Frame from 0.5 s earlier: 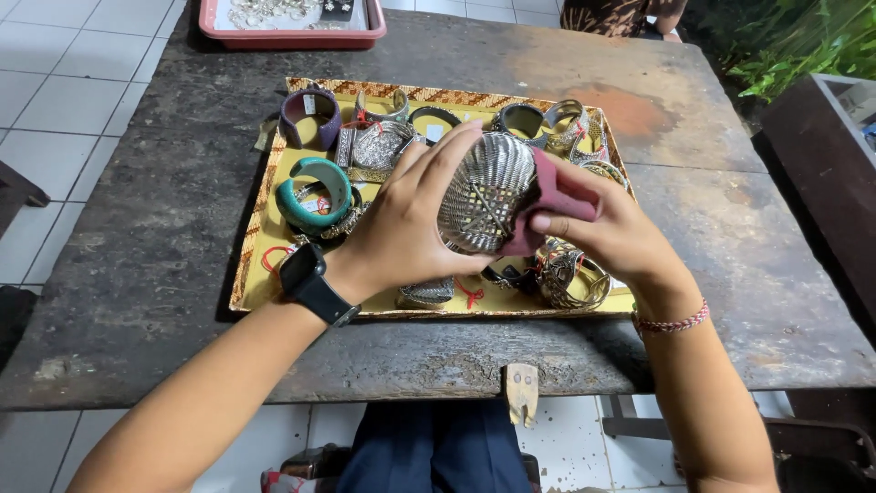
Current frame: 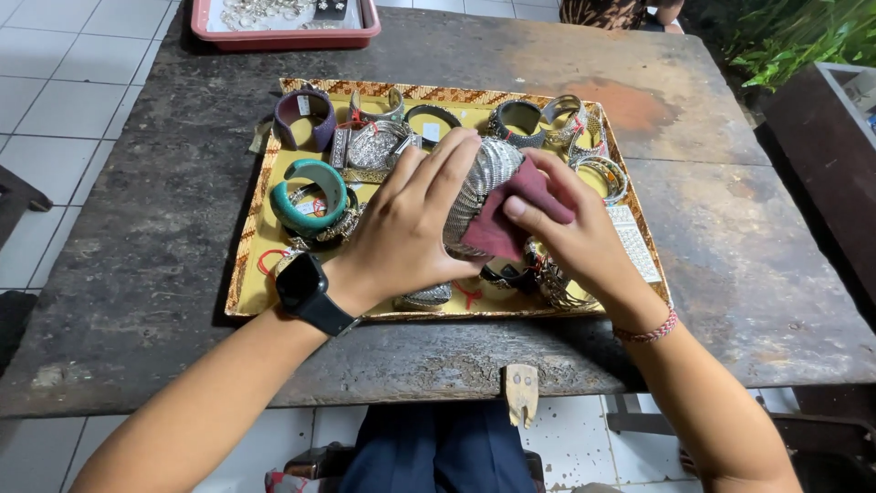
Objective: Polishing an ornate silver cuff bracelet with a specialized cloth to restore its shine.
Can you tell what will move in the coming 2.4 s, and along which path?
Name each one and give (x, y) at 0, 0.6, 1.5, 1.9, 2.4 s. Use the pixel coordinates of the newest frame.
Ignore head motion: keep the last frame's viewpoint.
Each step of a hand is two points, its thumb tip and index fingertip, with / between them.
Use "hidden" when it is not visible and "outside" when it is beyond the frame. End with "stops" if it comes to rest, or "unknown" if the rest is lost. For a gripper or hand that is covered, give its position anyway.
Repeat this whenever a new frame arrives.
maroon polishing cloth: (515, 211) (514, 207) (516, 215) (498, 221) (501, 222)
left hand: (496, 260)/(476, 141) (490, 253)/(472, 140) (492, 247)/(475, 141) (495, 246)/(474, 138) (498, 234)/(486, 144)
right hand: (508, 203)/(508, 161) (506, 217)/(510, 153) (499, 244)/(506, 156) (487, 232)/(513, 152) (479, 227)/(506, 178)

